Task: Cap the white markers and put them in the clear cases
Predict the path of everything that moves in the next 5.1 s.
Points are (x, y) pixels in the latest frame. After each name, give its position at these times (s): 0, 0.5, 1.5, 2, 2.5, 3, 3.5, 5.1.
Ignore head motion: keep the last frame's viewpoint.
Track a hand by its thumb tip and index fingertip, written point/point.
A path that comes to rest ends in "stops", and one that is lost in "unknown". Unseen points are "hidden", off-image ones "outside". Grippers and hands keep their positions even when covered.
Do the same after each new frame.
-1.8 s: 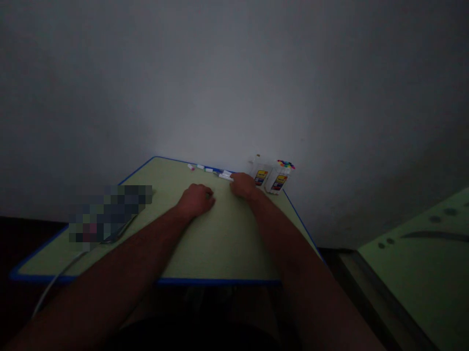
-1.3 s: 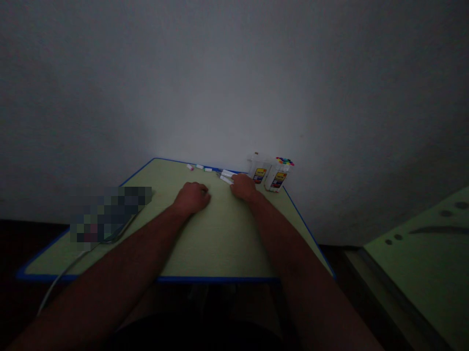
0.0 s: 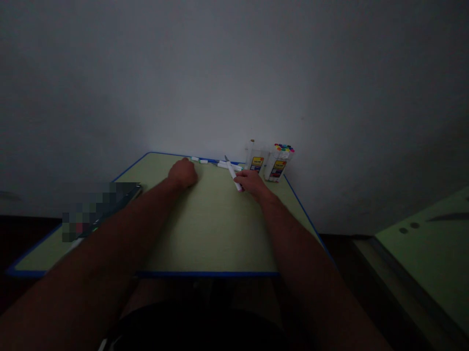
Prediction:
white marker with pink end: (234, 175) (231, 175) (222, 177) (221, 177) (219, 179) (219, 183) (244, 182) hidden
white marker cap with pink top: (194, 173) (201, 182) (193, 172) (199, 175) (204, 178) (204, 176) (241, 158) hidden
right hand: (234, 180)/(233, 181) (231, 180)/(231, 180) (230, 181)/(231, 181) (229, 180)/(230, 181) (228, 181)/(228, 181) (225, 188)/(225, 186) (240, 172)/(241, 155) unknown

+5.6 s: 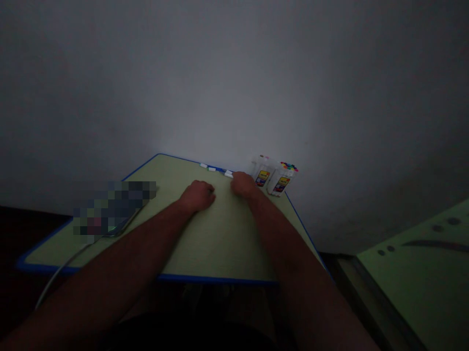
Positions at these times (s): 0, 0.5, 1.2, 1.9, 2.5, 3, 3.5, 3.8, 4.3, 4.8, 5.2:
white marker with green end: (230, 175) (230, 177) (239, 192) (243, 189) (241, 190) (238, 191) (239, 191) (238, 192) (238, 190) (235, 186) (235, 187)
white marker cap with green top: (212, 169) (212, 169) (212, 169) (213, 177) (213, 185) (215, 180) (218, 184) (218, 183) (217, 182) (213, 181) (213, 181)
left hand: (214, 196)/(215, 193) (212, 194)/(213, 191) (209, 191)/(208, 188) (211, 180)/(213, 166) (212, 186)/(213, 185) (216, 184)/(217, 182) (219, 185)/(219, 184) (218, 184)/(218, 184) (217, 184)/(216, 182) (215, 185)/(214, 179) (215, 184)/(214, 178)
right hand: (233, 182)/(233, 181) (235, 183)/(236, 180) (239, 192)/(238, 197) (243, 195)/(240, 193) (241, 195)/(239, 192) (237, 195)/(236, 192) (237, 192)/(237, 189) (237, 194)/(236, 188) (237, 194)/(236, 187) (242, 192)/(239, 189) (241, 192)/(240, 189)

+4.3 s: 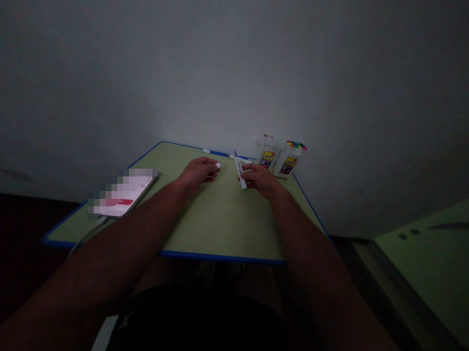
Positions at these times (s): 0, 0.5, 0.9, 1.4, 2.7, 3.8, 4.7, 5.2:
white marker with green end: (240, 173) (237, 169) (238, 169) (235, 171) (237, 175) (249, 177) (287, 132) (270, 146)
white marker cap with green top: (218, 165) (214, 163) (213, 164) (220, 168) (218, 168) (255, 155) hidden hidden
left hand: (218, 167)/(217, 166) (216, 168)/(216, 162) (217, 168)/(216, 161) (222, 171)/(220, 166) (221, 168)/(221, 165) (223, 185)/(224, 179) stops
right hand: (240, 176)/(239, 170) (245, 174)/(242, 172) (245, 174)/(243, 172) (242, 175)/(242, 171) (245, 160)/(239, 175) (248, 171)/(253, 149) (294, 120)/(290, 114) (279, 134)/(276, 134)

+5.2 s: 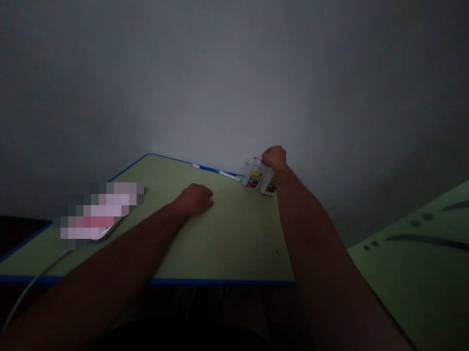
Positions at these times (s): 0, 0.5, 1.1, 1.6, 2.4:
white marker with blue end: (230, 175) (230, 175) (230, 175) (222, 175) (230, 192)
left hand: (212, 202)/(211, 195) (212, 202)/(213, 196) (208, 197)/(207, 191) (206, 195)/(203, 192) (205, 194)/(201, 189)
right hand: (265, 156)/(263, 155) (266, 154)/(264, 154) (232, 166)/(230, 166) (226, 183)/(227, 181) (228, 190)/(226, 191)

